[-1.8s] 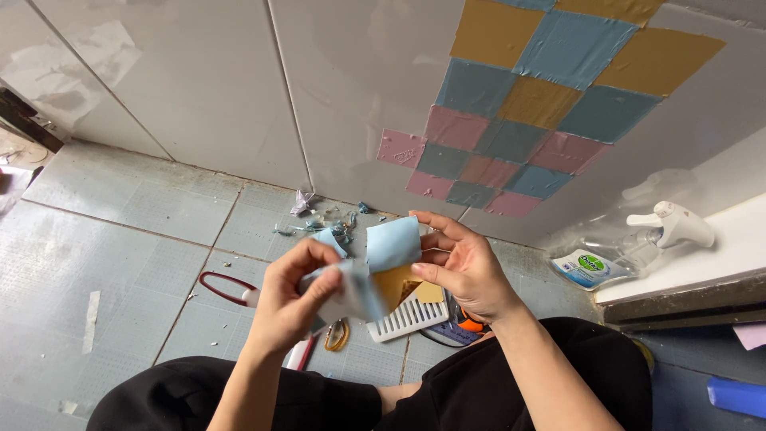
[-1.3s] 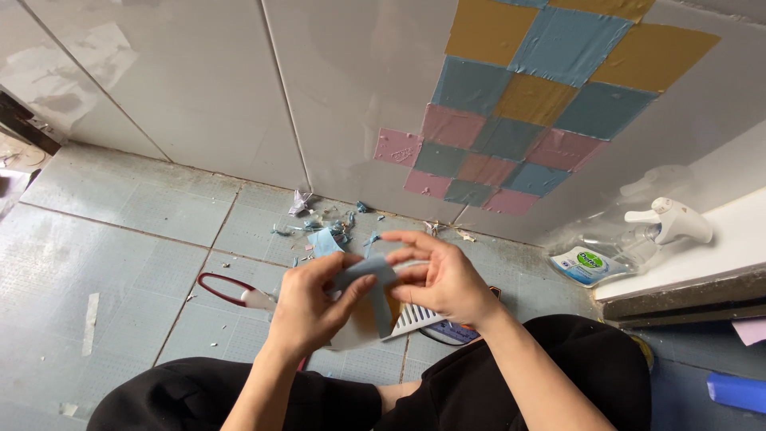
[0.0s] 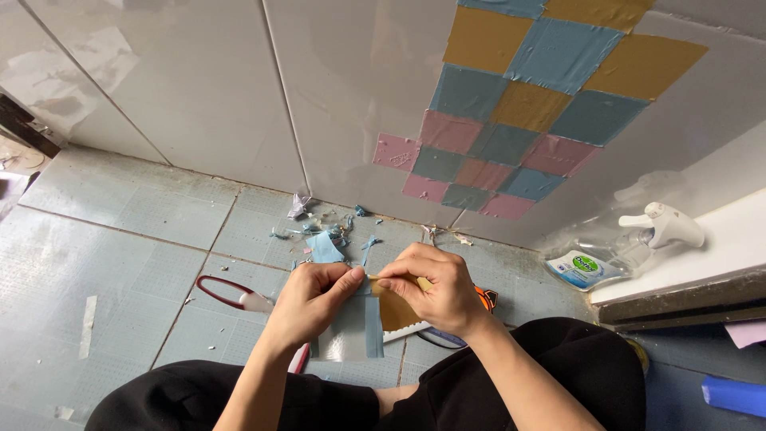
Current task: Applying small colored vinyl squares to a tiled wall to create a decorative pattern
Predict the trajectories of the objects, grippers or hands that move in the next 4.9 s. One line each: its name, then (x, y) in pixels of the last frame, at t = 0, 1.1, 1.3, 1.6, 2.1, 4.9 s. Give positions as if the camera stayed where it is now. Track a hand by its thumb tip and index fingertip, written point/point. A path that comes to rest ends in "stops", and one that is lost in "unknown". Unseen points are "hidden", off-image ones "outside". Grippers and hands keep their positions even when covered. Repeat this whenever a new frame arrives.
yellow vinyl square: (399, 306) (446, 258) (470, 259) (551, 313) (519, 298) (520, 184)
translucent backing sheet with blue strip: (349, 330) (330, 307) (338, 304) (359, 313) (354, 297) hidden
left hand: (361, 269)/(347, 304) (352, 272)/(323, 287) (356, 284)/(327, 288) (371, 300)/(370, 273) (352, 290)/(331, 291) unknown
right hand: (379, 277)/(377, 275) (432, 270)/(455, 231) (470, 299)/(467, 232) (529, 263)/(537, 259) (515, 259)/(503, 236) (523, 210)/(529, 183)

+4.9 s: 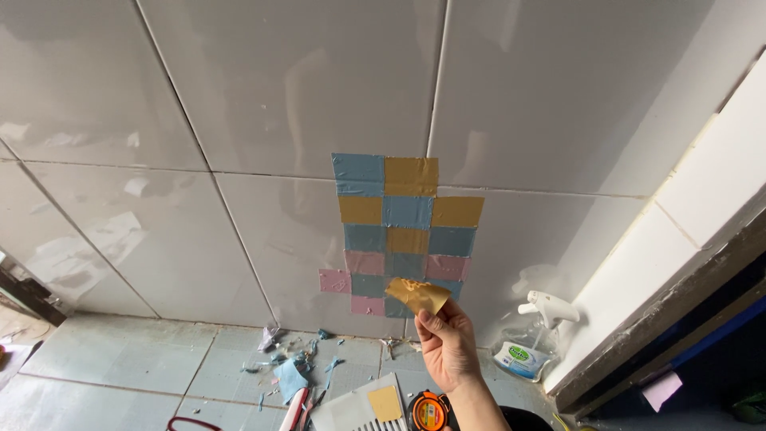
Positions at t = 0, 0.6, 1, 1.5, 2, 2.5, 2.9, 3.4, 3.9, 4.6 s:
yellow vinyl square: (418, 295) (384, 325) (374, 337) (377, 245) (366, 142) (363, 137) (365, 143) (366, 132) stops
right hand: (422, 315)/(426, 292) (386, 347)/(389, 315) (365, 359)/(368, 324) (394, 253)/(391, 234) (376, 156)/(385, 142) (376, 149)/(386, 135) (380, 152)/(391, 131) (427, 132)/(440, 125) (388, 144)/(398, 141) (388, 158)/(391, 158)

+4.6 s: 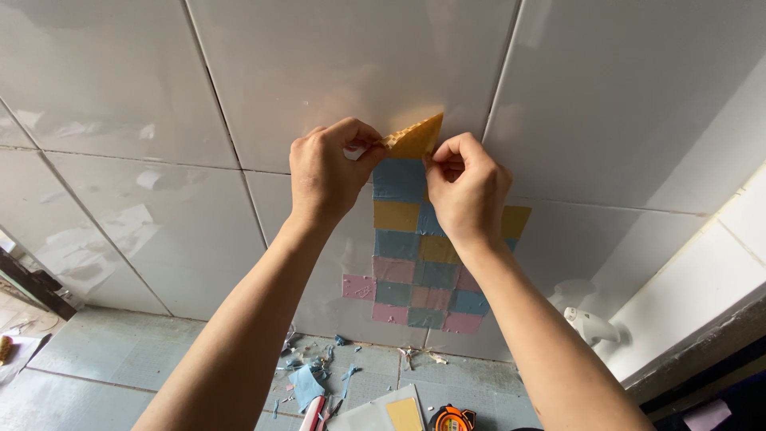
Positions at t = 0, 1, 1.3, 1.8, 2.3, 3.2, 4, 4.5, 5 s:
right hand: (434, 160)/(438, 161) (427, 156)/(438, 163) (427, 156)/(437, 165) (429, 154)/(437, 166) (428, 156)/(437, 168) (412, 157)/(432, 161) stops

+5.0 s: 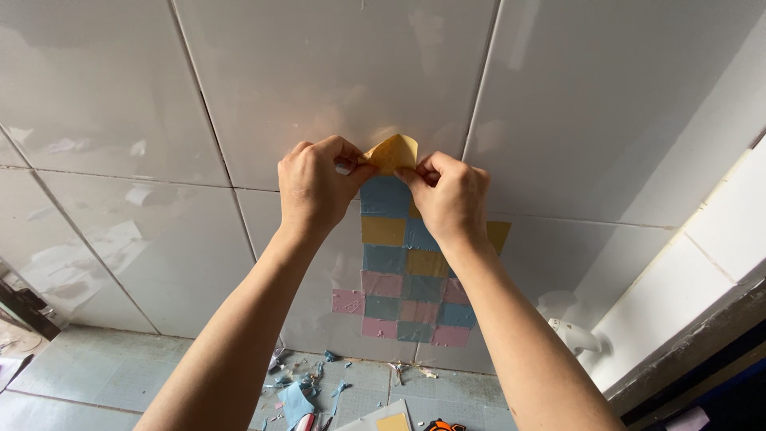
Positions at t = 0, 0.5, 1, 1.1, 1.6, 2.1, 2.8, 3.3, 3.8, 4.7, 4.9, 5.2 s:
yellow vinyl square: (393, 154) (391, 152) (390, 152) (391, 152) (385, 152) (393, 167) (394, 166) (390, 165) (384, 158) (372, 151) (372, 159) (373, 163)
white slotted plastic scraper: (378, 419) (378, 419) (378, 419) (378, 419) (378, 419) (378, 419) (378, 419) (383, 425) (386, 429) (358, 214) (361, 220) (367, 225)
left hand: (373, 169)/(359, 160) (373, 170)/(357, 160) (374, 169)/(359, 159) (374, 169)/(359, 159) (370, 173)/(353, 159) (363, 174)/(330, 152) (356, 178)/(316, 165) unknown
right hand: (401, 171)/(415, 176) (402, 171)/(415, 175) (401, 170)/(416, 176) (401, 170)/(416, 174) (392, 169)/(423, 177) (412, 173)/(428, 182) (419, 173)/(452, 181) (430, 143)/(428, 128) (393, 133)/(411, 129) (378, 137)/(385, 128) (375, 135)/(379, 129) (376, 138)/(381, 133)

